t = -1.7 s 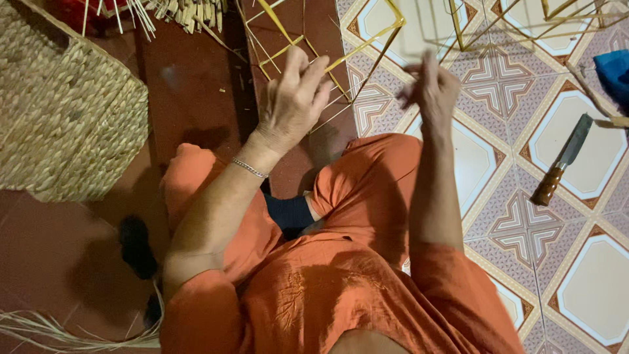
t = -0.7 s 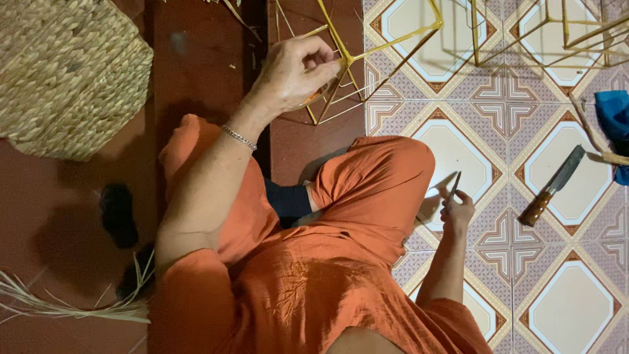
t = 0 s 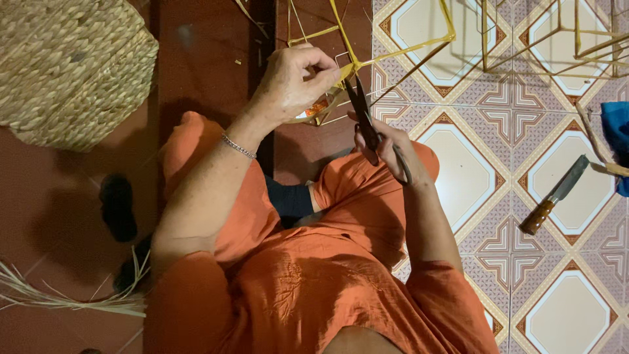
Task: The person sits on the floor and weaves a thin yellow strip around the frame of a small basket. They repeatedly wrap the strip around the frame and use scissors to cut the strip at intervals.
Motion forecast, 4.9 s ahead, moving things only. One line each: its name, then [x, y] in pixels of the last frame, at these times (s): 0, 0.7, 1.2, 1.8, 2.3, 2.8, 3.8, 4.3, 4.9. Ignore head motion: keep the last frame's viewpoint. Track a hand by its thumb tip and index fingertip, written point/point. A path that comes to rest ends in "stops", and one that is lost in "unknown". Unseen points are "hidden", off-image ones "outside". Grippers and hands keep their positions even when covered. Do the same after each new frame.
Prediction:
black scissors: [366, 123] [369, 107] [469, 160] [459, 178] stops
roll of yellow tape: [313, 107] [318, 108] [302, 104] [304, 101] [308, 88] [312, 86] hidden hidden hidden
left hand: [338, 72]/[333, 71] [335, 84]/[331, 85] [320, 69]/[320, 70] [318, 68]/[318, 70] [316, 74]/[318, 72] [320, 97]/[298, 22] outside outside outside
right hand: [386, 134]/[352, 113] [366, 118]/[356, 100] [453, 158]/[476, 153] [448, 142]/[458, 139] [332, 79]/[335, 72] [349, 48]/[353, 53] outside outside outside

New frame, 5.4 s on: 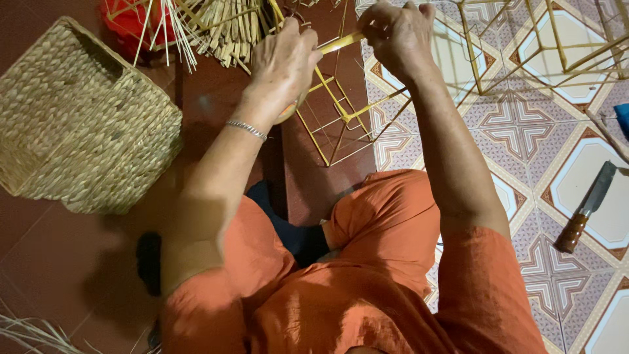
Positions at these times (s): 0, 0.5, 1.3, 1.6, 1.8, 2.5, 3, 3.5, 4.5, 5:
black scissors: [434, 223] [434, 223] [434, 223] [434, 223] [434, 223] [434, 223] [434, 223] [451, 207] [464, 152] [236, 149]
roll of yellow tape: [287, 106] [261, 89] [289, 104] [283, 107] [283, 105] [287, 104] [290, 96] [299, 88] [299, 101] [301, 97]
left hand: [316, 52]/[308, 46] [307, 51]/[308, 58] [313, 48]/[313, 51] [305, 51]/[308, 53] [307, 48]/[307, 54] [310, 36]/[302, 47] [318, 33]/[308, 47] [309, 54]/[292, 36] [311, 61]/[308, 64] [310, 59]/[310, 62]
right hand: [365, 30]/[364, 26] [367, 36]/[367, 33] [360, 31]/[370, 23] [359, 31]/[370, 33] [362, 27]/[366, 29] [357, 24]/[367, 14] [472, 148]/[475, 151] [453, 217]/[461, 219] [519, 142]/[474, 128] [343, 72]/[370, 111]

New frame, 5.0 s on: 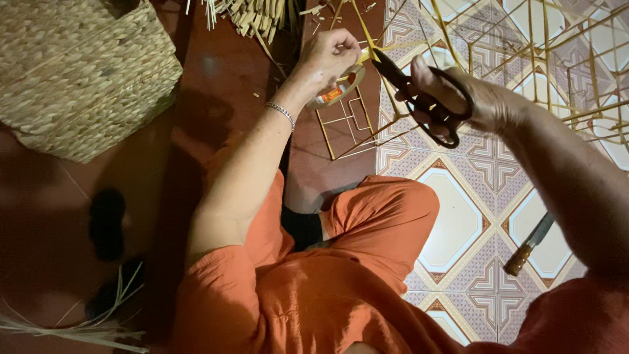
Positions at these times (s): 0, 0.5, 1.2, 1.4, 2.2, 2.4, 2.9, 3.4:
black scissors: [417, 93] [393, 82] [459, 67] [480, 107] [429, 248] [422, 247] [429, 244] [429, 244]
roll of yellow tape: [337, 87] [340, 93] [321, 95] [329, 92] [301, 137] [307, 166] [316, 150] [303, 114]
yellow-wrapped wire basket frame: [393, 71] [393, 71] [393, 71] [393, 71] [393, 71] [393, 71] [379, 118] [360, 113]
left hand: [357, 54]/[356, 56] [358, 59]/[356, 62] [343, 65]/[340, 67] [351, 59]/[351, 59] [331, 129]/[331, 125] [330, 166]/[326, 165] [344, 134]/[341, 135] [323, 81]/[320, 84]
right hand: [424, 69]/[412, 114] [395, 51]/[398, 94] [476, 51]/[430, 64] [514, 98]/[459, 102] [418, 249]/[435, 250] [419, 242]/[428, 245] [375, 174]/[396, 158] [367, 162]/[357, 163]

